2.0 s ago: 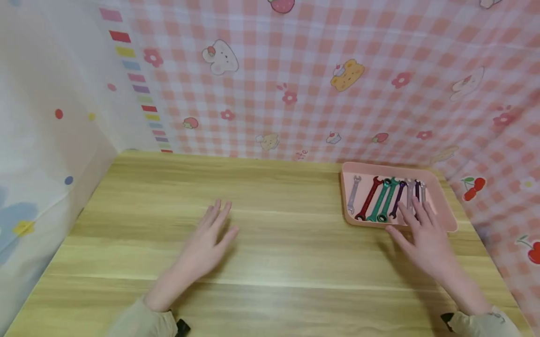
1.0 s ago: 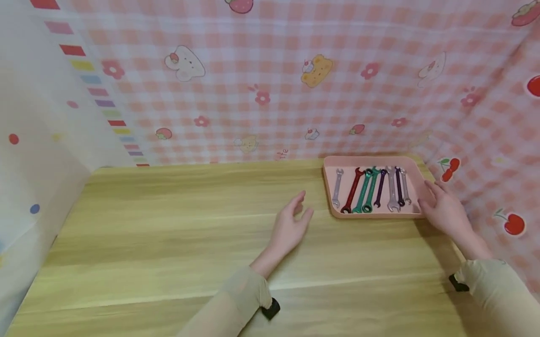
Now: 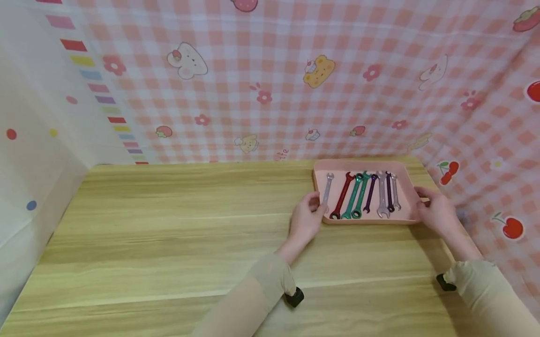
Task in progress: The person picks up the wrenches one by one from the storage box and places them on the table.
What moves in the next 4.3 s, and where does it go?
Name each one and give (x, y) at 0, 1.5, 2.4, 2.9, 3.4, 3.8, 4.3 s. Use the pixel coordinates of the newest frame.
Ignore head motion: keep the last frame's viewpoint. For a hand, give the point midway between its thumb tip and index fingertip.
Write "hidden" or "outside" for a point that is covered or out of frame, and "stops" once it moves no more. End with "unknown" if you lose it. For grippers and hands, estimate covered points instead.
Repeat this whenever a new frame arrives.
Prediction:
pink plastic tray: (365, 191) (273, 213) (264, 213) (262, 213) (255, 213) stops
green ratchet wrench: (353, 197) (262, 219) (253, 220) (252, 220) (245, 220) stops
red ratchet wrench: (343, 196) (251, 219) (241, 219) (240, 219) (233, 218) stops
silver open-end wrench: (327, 192) (234, 216) (225, 216) (225, 216) (217, 215) stops
left hand: (319, 196) (221, 211) (211, 210) (210, 210) (204, 209) stops
right hand: (408, 194) (321, 210) (313, 210) (311, 210) (305, 211) (303, 207) (283, 198)

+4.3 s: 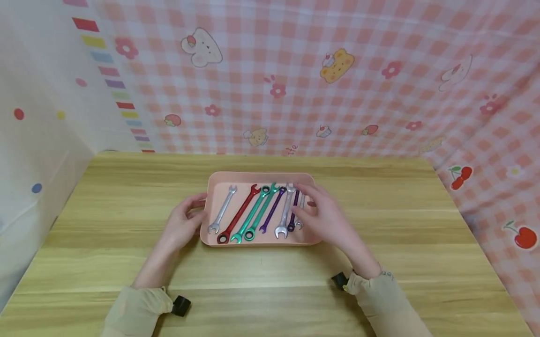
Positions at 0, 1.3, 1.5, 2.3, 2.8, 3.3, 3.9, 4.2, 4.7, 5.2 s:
green ratchet wrench: (251, 214) (251, 214) (251, 214) (250, 214) (246, 219) (247, 217) (250, 197) (266, 190) (323, 188) (359, 182)
right hand: (290, 195) (257, 185) (258, 187) (258, 188) (258, 194) (257, 196) (256, 173) (279, 161) (342, 147) (377, 141)

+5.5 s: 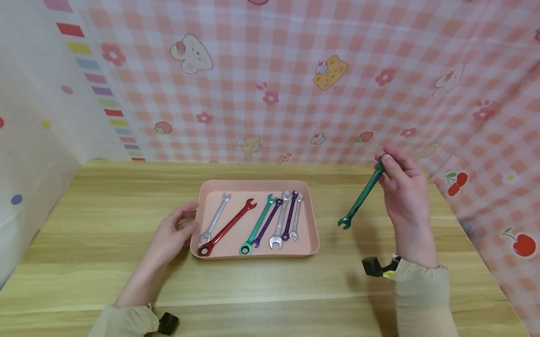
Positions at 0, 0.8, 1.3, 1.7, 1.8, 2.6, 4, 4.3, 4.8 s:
green ratchet wrench: (364, 194) (354, 213) (334, 224) (329, 223) (329, 223) (326, 227) (323, 204) stops
right hand: (377, 152) (349, 172) (328, 182) (324, 187) (323, 188) (317, 195) (306, 175) (289, 179) (272, 184)

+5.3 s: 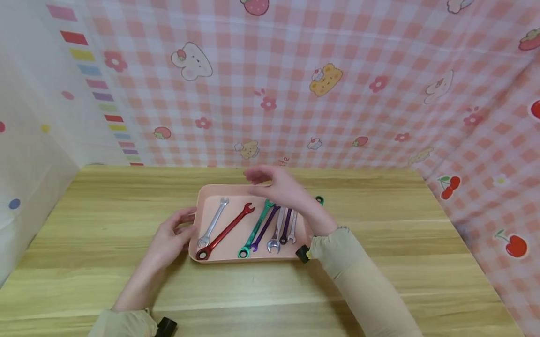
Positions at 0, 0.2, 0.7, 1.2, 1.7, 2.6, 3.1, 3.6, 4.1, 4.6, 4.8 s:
red ratchet wrench: (226, 231) (226, 231) (226, 231) (226, 231) (227, 230) (227, 230) (228, 231) (227, 225) (260, 194) (317, 186) (329, 183)
right hand: (246, 181) (240, 184) (239, 196) (240, 205) (242, 205) (243, 206) (246, 211) (241, 205) (257, 178) (324, 148) (336, 144)

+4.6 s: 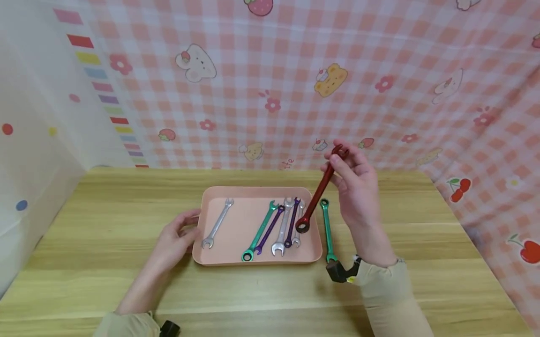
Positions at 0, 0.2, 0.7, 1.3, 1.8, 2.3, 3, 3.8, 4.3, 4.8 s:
red ratchet wrench: (321, 188) (334, 185) (355, 195) (361, 208) (350, 221) (352, 229) stops
right hand: (329, 149) (341, 145) (354, 153) (348, 170) (335, 184) (333, 197) (332, 199) (331, 196) (327, 192) (318, 189)

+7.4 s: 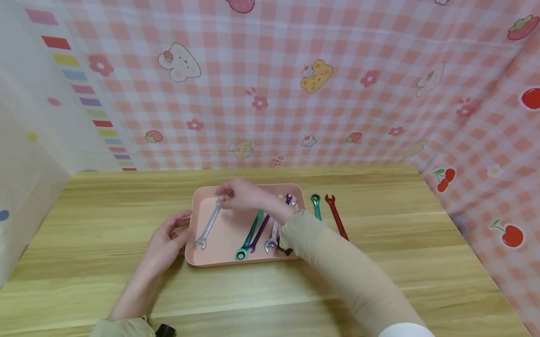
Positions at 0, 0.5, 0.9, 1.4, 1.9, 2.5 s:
silver open-end wrench: (210, 224) (209, 224) (205, 230) (205, 234) (206, 234) (207, 224)
right hand: (219, 198) (214, 200) (211, 201) (208, 206) (205, 208) (204, 200)

